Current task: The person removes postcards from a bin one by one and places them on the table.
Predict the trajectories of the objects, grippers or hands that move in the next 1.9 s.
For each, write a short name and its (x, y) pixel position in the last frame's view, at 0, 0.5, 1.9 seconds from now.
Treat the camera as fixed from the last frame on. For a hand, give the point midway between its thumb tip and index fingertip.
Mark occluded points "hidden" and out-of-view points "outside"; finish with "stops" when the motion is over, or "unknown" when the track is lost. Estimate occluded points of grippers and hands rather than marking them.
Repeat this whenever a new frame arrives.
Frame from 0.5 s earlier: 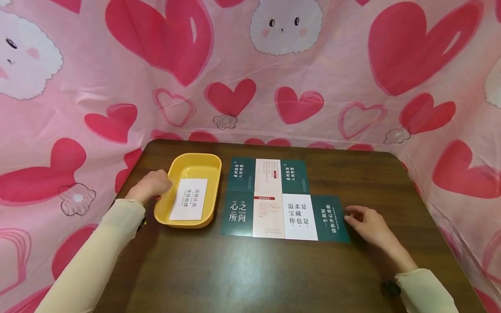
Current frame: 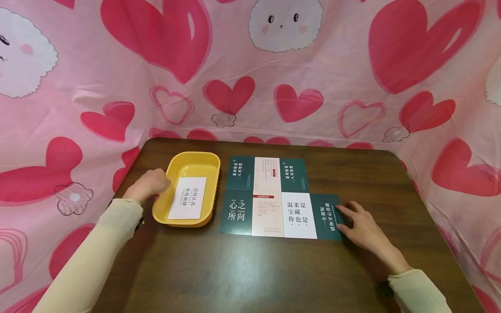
right hand: (339, 219) (339, 219) (334, 194)

